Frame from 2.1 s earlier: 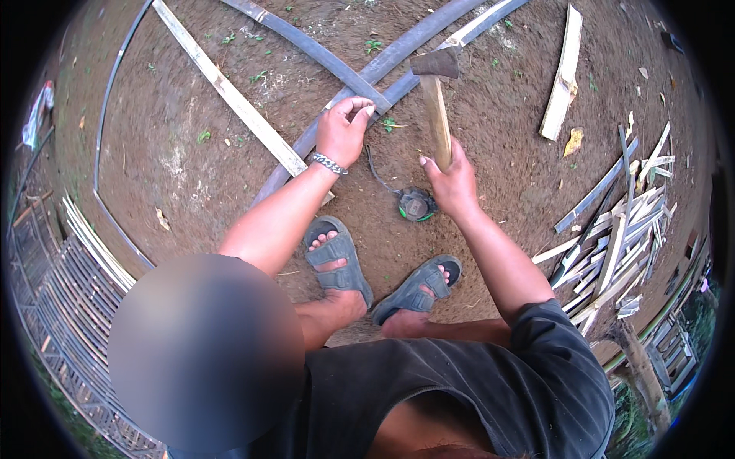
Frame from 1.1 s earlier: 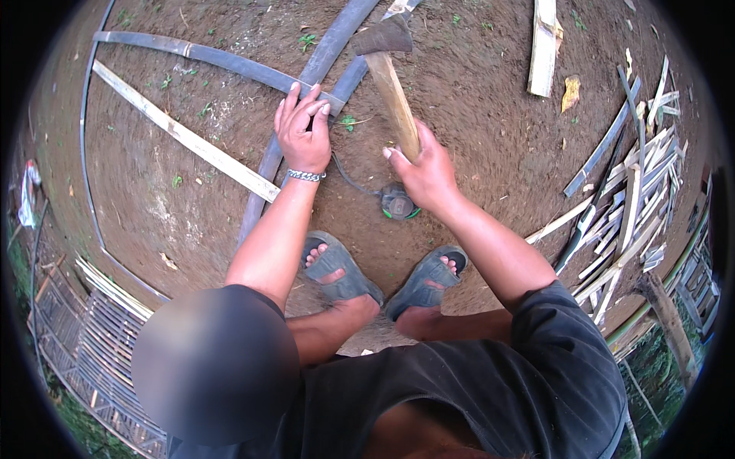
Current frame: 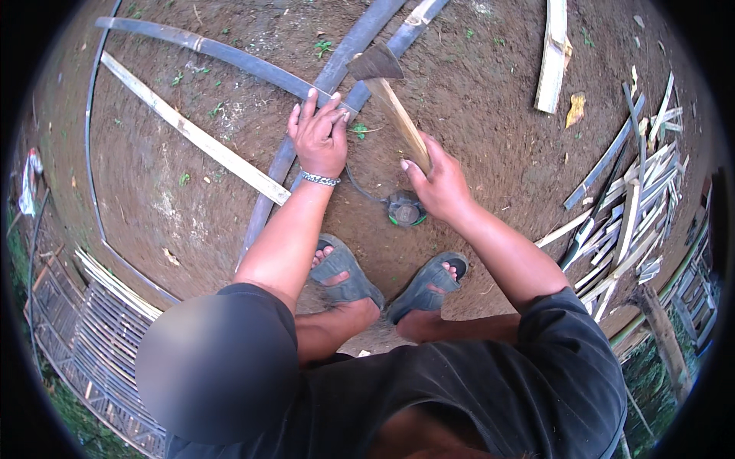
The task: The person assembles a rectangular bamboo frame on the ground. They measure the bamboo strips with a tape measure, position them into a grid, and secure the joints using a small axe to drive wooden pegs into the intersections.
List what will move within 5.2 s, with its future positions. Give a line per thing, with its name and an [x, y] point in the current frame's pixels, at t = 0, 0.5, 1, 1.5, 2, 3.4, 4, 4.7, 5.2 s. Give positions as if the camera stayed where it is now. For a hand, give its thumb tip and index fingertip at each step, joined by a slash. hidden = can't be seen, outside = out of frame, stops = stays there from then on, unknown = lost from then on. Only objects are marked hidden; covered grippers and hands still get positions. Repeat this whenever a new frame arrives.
small axe with wooden handle: [390, 101] [397, 128] [394, 133] [396, 133] [396, 129] [374, 50] stops
dark gray bamboo strip: [235, 56] [251, 62] [257, 66] [262, 64] [259, 65] [254, 62] [243, 56] stops
left hand: [344, 115]/[343, 113] [349, 117]/[348, 117] [344, 121]/[345, 124] [348, 117]/[348, 120] [348, 116]/[348, 121] [351, 115]/[351, 118] [318, 87]/[304, 58] [314, 106]/[325, 83] [316, 102]/[326, 81]
right hand: [406, 164]/[414, 133] [422, 177]/[421, 147] [427, 179]/[422, 150] [428, 178]/[422, 148] [428, 179]/[423, 148] [364, 113]/[391, 77] [361, 113]/[389, 71] [362, 112]/[390, 68] [363, 111]/[394, 67]

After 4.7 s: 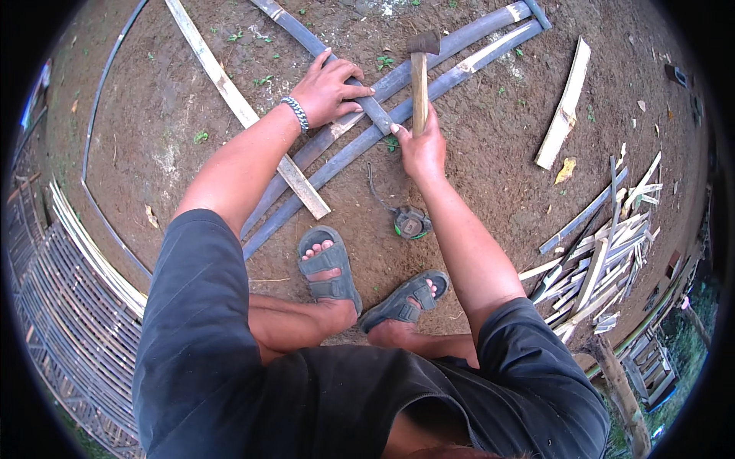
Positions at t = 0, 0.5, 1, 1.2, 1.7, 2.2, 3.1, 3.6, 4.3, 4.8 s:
small axe with wooden handle: [419, 78] [424, 79] [424, 78] [423, 77] [494, 130] [491, 167] [482, 175] [471, 167] [476, 168] [499, 192]
dark gray bamboo strip: [307, 38] [306, 38] [305, 36] [303, 34] [335, 24] [360, 29] [352, 27] hidden hidden [354, 28]
left hand: [353, 109]/[371, 93] [356, 107]/[371, 91] [358, 106]/[370, 88] [356, 106]/[367, 88] [403, 100]/[414, 84] [450, 108]/[453, 93] [456, 90]/[469, 63] unknown
right hand: [394, 128]/[429, 99] [396, 128]/[433, 99] [396, 126]/[434, 99] [395, 126]/[433, 97] [467, 167]/[496, 154] [472, 204]/[492, 189] [464, 213]/[484, 192] [466, 218]/[480, 194] [462, 211]/[477, 192] [466, 214]/[485, 197]

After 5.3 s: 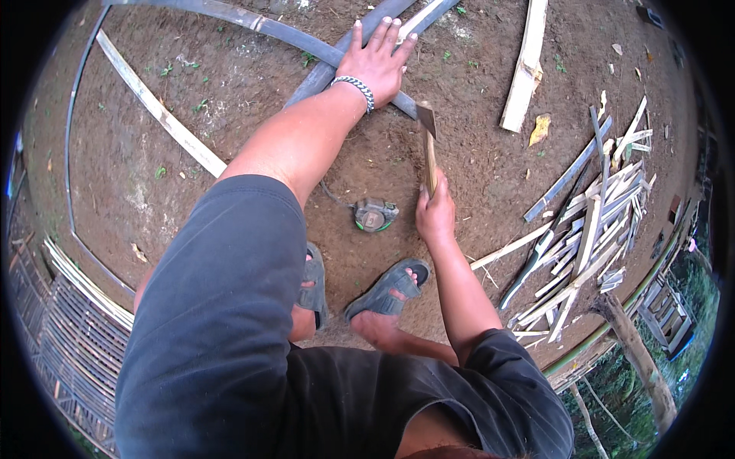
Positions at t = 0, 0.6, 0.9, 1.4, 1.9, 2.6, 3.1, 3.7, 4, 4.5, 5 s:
small axe with wooden handle: [428, 140] [473, 157] [458, 175] stops
green and black tape measure: [373, 215] [373, 215] [373, 215] [373, 215] [373, 215] [373, 215] [373, 215] [371, 213] [336, 215] [264, 244] [260, 265]
dark gray bamboo strip: [274, 29] [273, 31] [270, 35] [234, 53] [200, 62] [181, 69] [197, 68] [204, 73] [204, 73] [224, 71] [229, 73]
right hand: [424, 186]/[434, 167] [458, 193]/[482, 175] [431, 131]/[445, 118] [397, 117]/[389, 121] [343, 131]/[340, 131] [348, 134]/[343, 134] [337, 125]/[344, 122] [375, 232]/[374, 193] [330, 246]/[331, 194] [326, 139]/[332, 111] [321, 132]/[328, 109]

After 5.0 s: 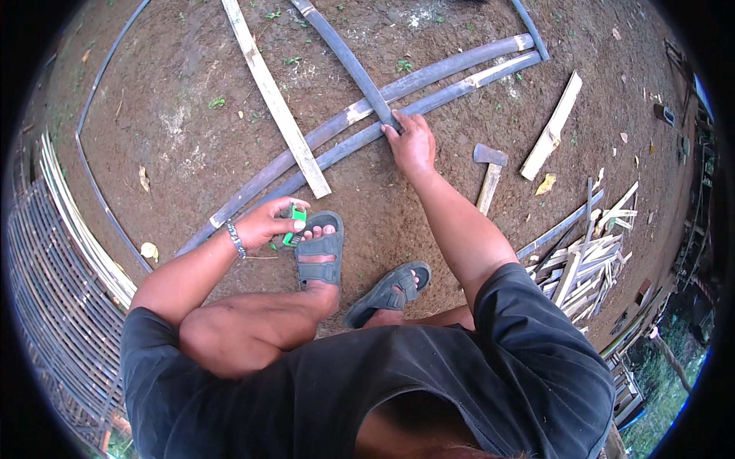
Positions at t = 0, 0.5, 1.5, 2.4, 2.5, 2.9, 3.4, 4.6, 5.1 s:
green and black tape measure: [292, 224] [301, 222] [314, 207] [337, 163] [337, 163] [336, 167] [337, 162] [335, 175] [334, 174]
dark gray bamboo strip: [338, 46] [337, 44] [324, 23] [324, 23] [324, 23] [324, 23] [324, 23] [336, 46] [342, 45]
left hand: [302, 227]/[309, 208] [312, 224]/[317, 209] [324, 216]/[335, 193] [357, 162]/[362, 146] [355, 163]/[360, 147] [353, 167]/[357, 149] [351, 167]/[359, 138] [345, 180]/[347, 149] unknown
right hand: [384, 129]/[394, 114] [389, 139]/[409, 116] [459, 133]/[458, 137] [464, 87]/[454, 91] [464, 86]/[455, 90] [460, 87]/[452, 90] [456, 86]/[450, 93] [371, 101]/[380, 80] [376, 98]/[384, 76]

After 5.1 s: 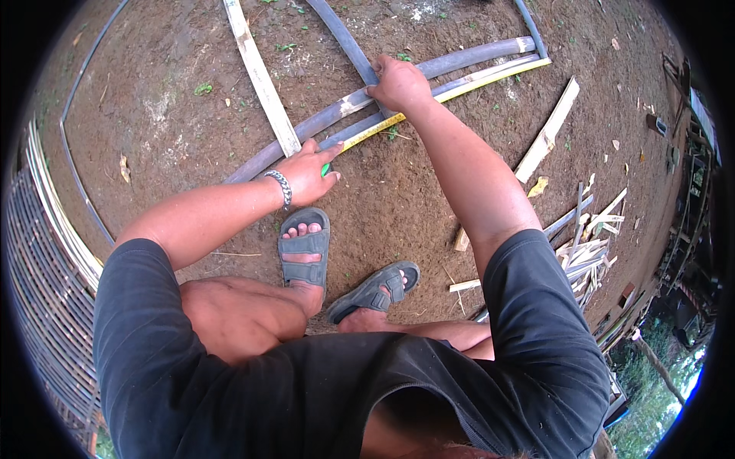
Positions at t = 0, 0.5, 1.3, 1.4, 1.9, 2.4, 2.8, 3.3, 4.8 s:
green and black tape measure: [324, 169] [324, 168] [325, 170] [326, 172] [335, 188] [332, 207] [326, 226] [341, 231] [356, 219]
dark gray bamboo strip: [341, 33] [342, 33] [343, 32] [342, 31] [343, 33] [342, 32] [342, 33] [342, 32] [333, 16]

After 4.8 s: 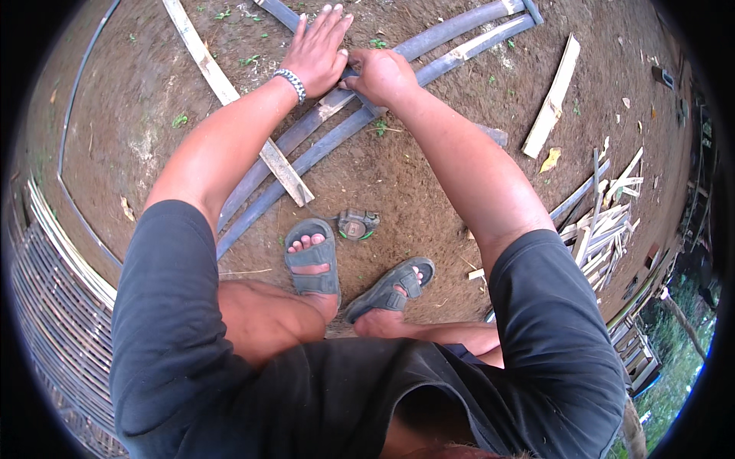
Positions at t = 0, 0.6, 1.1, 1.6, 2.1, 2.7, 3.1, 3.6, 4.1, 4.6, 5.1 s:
small axe with wooden handle: [496, 138] [496, 138] [496, 138] [496, 138] [496, 138] [485, 161] [492, 206] [486, 233] [478, 239] stops
dark gray bamboo strip: [287, 17] [285, 13] [277, 6] [276, 5] [276, 7] [277, 10] [284, 11] [276, 6] [282, 14] stops
left hand: [344, 48]/[347, 13] [357, 39]/[365, 10] [349, 43]/[369, 19] [365, 50]/[377, 25] [363, 88]/[388, 42] [360, 83]/[388, 39] [353, 79]/[387, 36] [356, 85]/[386, 39] [351, 77]/[383, 35] unknown
right hand: [348, 83]/[353, 63] [408, 68]/[424, 51] [383, 114]/[394, 117] [380, 112]/[399, 117] [400, 117]/[415, 123] [472, 200]/[492, 189] [471, 243]/[492, 234] [472, 243]/[499, 242] [428, 203]/[450, 186] [486, 263]/[491, 269] [524, 226]/[534, 230]

